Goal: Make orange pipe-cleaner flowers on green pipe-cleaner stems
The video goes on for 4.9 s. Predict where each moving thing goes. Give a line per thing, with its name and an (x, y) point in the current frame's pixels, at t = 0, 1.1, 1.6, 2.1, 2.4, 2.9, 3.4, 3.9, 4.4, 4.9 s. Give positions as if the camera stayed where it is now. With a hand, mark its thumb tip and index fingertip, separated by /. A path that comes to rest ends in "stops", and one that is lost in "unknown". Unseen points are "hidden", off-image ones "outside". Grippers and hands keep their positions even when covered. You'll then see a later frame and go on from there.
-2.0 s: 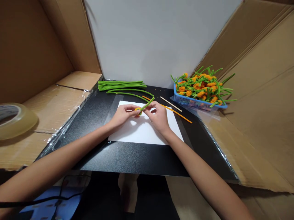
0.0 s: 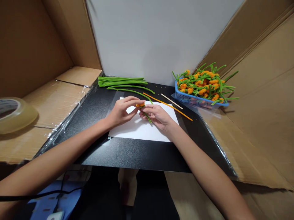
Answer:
orange pipe-cleaner flower with green stem: (141, 106) (140, 106) (138, 111) (136, 110) (136, 111) (134, 114) (131, 111) (134, 117) (140, 104) (142, 104)
left hand: (139, 109)/(146, 103) (144, 112)/(146, 103) (145, 116)/(140, 111) (144, 115)/(139, 110) (144, 114)/(140, 113) (140, 100)/(138, 117) (134, 93)/(135, 110) (140, 101)/(137, 117) (142, 106)/(141, 102) (142, 106)/(144, 101)
right hand: (141, 111)/(140, 109) (143, 109)/(141, 110) (142, 110)/(139, 113) (142, 110)/(140, 114) (142, 112)/(141, 115) (140, 114)/(138, 117) (134, 115)/(135, 117) (136, 120)/(135, 122) (140, 108)/(139, 112) (142, 106)/(142, 107)

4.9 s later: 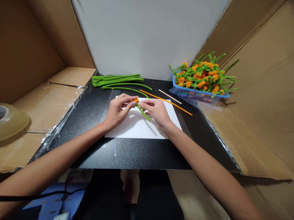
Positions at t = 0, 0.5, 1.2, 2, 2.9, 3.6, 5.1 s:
left hand: (137, 103)/(139, 98) (138, 106)/(143, 98) (139, 105)/(140, 100) (140, 108)/(139, 104) (136, 106)/(134, 103) (133, 99)/(133, 93) (139, 107)/(140, 99)
right hand: (138, 103)/(138, 105) (139, 104)/(140, 106) (138, 104)/(139, 105) (140, 105)/(139, 106) (137, 104)/(138, 107) (137, 106)/(140, 109) (138, 108)/(140, 114)

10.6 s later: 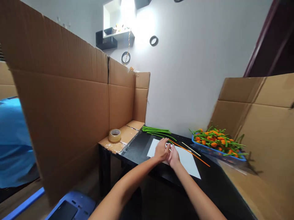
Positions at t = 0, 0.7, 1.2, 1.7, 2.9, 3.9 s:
orange pipe cleaner: (189, 152) (189, 152) (186, 150) (188, 141) (170, 137) (180, 128)
left hand: (168, 144)/(168, 140) (151, 142)/(151, 135) (149, 140)/(148, 135) (149, 139)/(147, 138) (149, 140)/(147, 143) (150, 143)/(149, 140)
right hand: (170, 144)/(165, 145) (169, 151)/(171, 154) (198, 159)/(198, 160) (202, 156)/(203, 156) (180, 148)/(177, 148) (180, 136)/(179, 134)

